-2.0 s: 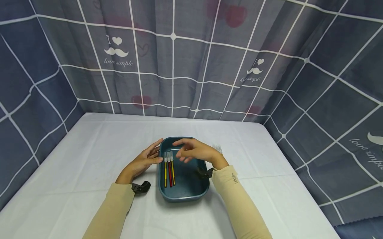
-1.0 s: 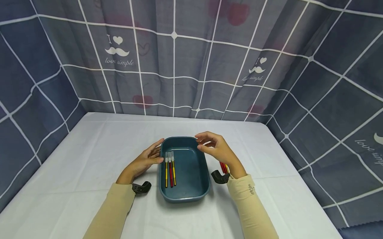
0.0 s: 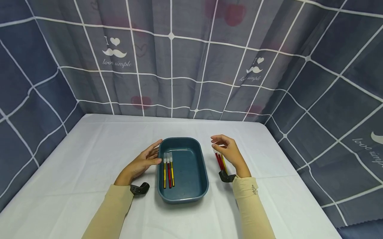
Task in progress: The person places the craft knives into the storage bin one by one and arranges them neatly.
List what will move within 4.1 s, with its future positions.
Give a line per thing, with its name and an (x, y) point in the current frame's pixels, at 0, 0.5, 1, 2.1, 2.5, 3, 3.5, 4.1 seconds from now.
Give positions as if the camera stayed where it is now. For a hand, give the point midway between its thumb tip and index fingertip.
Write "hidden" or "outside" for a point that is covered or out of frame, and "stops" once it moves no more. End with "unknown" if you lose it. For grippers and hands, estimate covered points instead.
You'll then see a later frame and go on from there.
yellow craft knife: (223, 161) (223, 161) (223, 161) (224, 160) (226, 160) (224, 156) (221, 155) (216, 155)
right hand: (211, 142) (218, 145) (221, 149) (222, 157) (224, 157) (222, 152) (218, 148) (213, 148)

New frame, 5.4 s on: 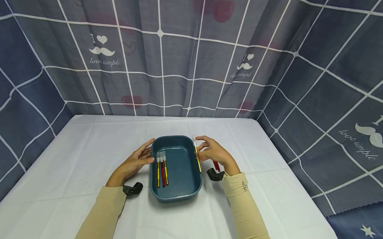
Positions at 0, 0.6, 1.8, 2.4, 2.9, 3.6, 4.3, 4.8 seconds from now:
yellow craft knife: (197, 155) (191, 156) (177, 160) (171, 164) (168, 168) stops
right hand: (194, 148) (187, 150) (173, 154) (167, 159) (164, 162) (164, 158) (166, 147) (175, 142)

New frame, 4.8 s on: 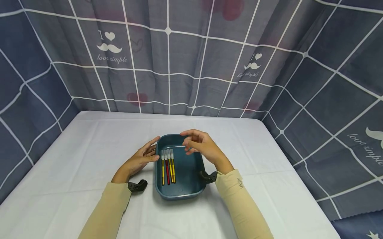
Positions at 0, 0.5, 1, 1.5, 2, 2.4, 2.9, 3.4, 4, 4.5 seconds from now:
right hand: (181, 141) (192, 139) (204, 140) (211, 140) (217, 143) (218, 146) (219, 151) (219, 156) (221, 155) (221, 152)

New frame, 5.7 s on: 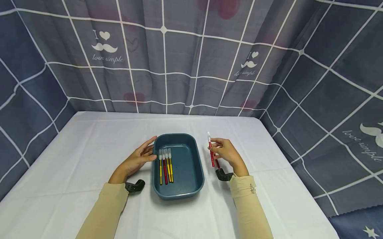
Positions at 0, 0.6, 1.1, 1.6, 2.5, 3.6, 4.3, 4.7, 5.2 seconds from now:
red craft knife: (211, 149) (206, 150) (200, 154) (190, 155) (177, 160) (174, 164) stops
right hand: (209, 145) (204, 145) (197, 148) (187, 151) (174, 156) (170, 160) (171, 158) (172, 152) (176, 149)

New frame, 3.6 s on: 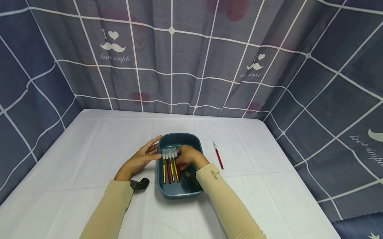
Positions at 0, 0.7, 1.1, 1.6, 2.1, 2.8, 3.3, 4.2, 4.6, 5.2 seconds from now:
right hand: (174, 159) (175, 158) (176, 152) (180, 149) (190, 143) (202, 140) (207, 139) (217, 142) (218, 146) (218, 153)

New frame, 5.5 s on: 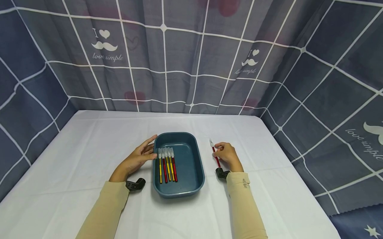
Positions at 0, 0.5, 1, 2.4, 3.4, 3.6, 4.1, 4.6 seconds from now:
red craft knife: (215, 154) (216, 154) (217, 153) (204, 144) (191, 148) (188, 149) (185, 152) (180, 155)
right hand: (214, 152) (214, 152) (214, 149) (203, 141) (187, 147) (185, 148) (182, 151) (177, 155)

